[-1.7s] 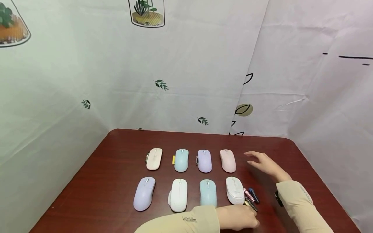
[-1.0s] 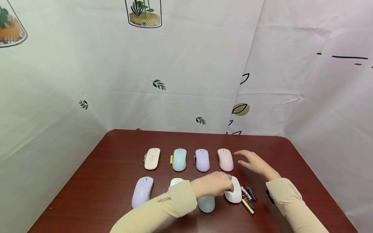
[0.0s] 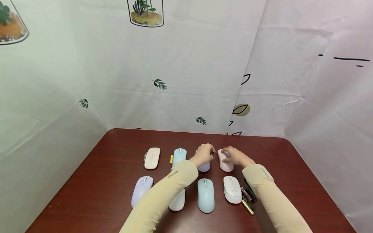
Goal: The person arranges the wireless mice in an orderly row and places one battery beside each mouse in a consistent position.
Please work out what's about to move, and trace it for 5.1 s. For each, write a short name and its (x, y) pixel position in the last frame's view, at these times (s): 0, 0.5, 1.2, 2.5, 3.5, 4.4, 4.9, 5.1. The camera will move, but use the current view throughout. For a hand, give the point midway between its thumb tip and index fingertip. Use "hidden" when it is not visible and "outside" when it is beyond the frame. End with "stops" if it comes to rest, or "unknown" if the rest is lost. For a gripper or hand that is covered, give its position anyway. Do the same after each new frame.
left hand: (212, 156) (214, 154) (218, 154) (217, 155) (245, 192) (252, 218) stops
right hand: (221, 159) (221, 159) (221, 160) (222, 158) (238, 157) (248, 159) (246, 162) (244, 165)

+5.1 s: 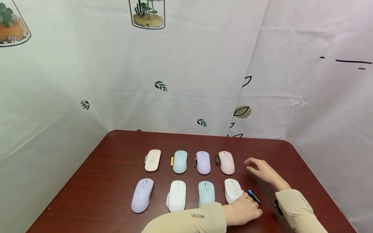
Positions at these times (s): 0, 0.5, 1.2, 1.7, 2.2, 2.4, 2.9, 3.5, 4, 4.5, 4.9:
gold battery: hidden hidden (248, 216) (230, 209) (206, 198) (196, 194) (172, 193) (151, 188) (136, 190) (121, 187) (126, 186)
dark blue battery: (254, 196) (258, 194) stops
left hand: (255, 219) (257, 224) (247, 220) (229, 215) (205, 203) (193, 200) (170, 198) (148, 192) (132, 195) (117, 192) (122, 190)
right hand: (245, 167) (248, 179) (252, 189) (253, 184) (251, 182) (248, 179) (231, 171) (200, 181) (172, 193) (144, 200) (139, 205)

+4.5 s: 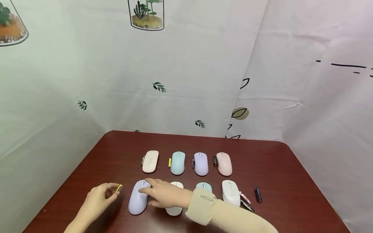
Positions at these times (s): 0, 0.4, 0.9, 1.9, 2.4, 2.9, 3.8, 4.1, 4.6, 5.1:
gold battery: (119, 188) (123, 187) (127, 188) (129, 192) stops
left hand: (114, 194) (119, 191) (124, 191) (127, 194) (124, 189) (135, 184) (182, 203) (195, 209) (232, 213) (252, 217)
right hand: (141, 201) (137, 206) (138, 208) (141, 209) (139, 202) (161, 178) (225, 164) (239, 164) (254, 166) (257, 166)

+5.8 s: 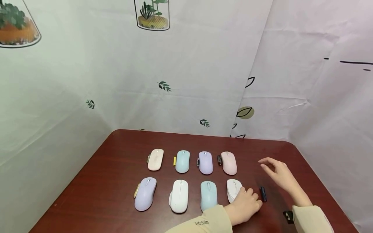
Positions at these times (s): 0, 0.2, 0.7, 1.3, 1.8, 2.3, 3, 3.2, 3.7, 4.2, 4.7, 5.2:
black battery with white lettering: hidden hidden hidden hidden (245, 213) (220, 195) (196, 187) (190, 185) (178, 182) (168, 186) (168, 190) (167, 190)
left hand: (257, 212) (256, 213) (255, 211) (262, 216) (244, 219) (222, 201) (198, 190) (192, 188) (179, 185) (169, 191) (166, 194) (165, 194)
right hand: (259, 166) (258, 166) (257, 165) (253, 165) (247, 169) (234, 174) (213, 186) (207, 188) (183, 199) (175, 200) (176, 203) (176, 203)

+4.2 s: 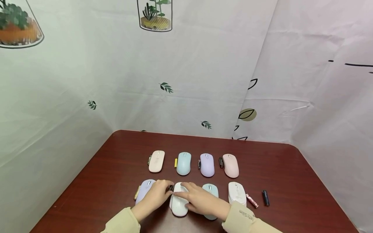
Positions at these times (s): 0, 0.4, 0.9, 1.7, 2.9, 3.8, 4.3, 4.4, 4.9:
left hand: (170, 193) (168, 196) (166, 196) (167, 194) (167, 192) (204, 182) (235, 192) (241, 197) (256, 205)
right hand: (176, 203) (177, 206) (178, 206) (178, 207) (203, 186) (233, 169) (244, 165) (246, 163) (257, 165)

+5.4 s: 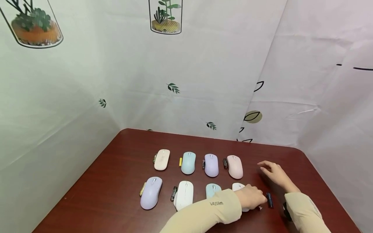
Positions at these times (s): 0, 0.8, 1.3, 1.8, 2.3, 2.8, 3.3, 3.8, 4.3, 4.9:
pink patterned battery: (260, 207) (267, 208) (264, 199) (245, 188) (224, 184) (204, 184) (202, 191) (203, 193) (204, 194) hidden
left hand: (261, 210) (267, 211) (262, 207) (247, 194) (225, 190) (205, 191) (200, 201) stops
right hand: (260, 168) (253, 167) (245, 168) (236, 170) (226, 175) (213, 188) (209, 199) stops

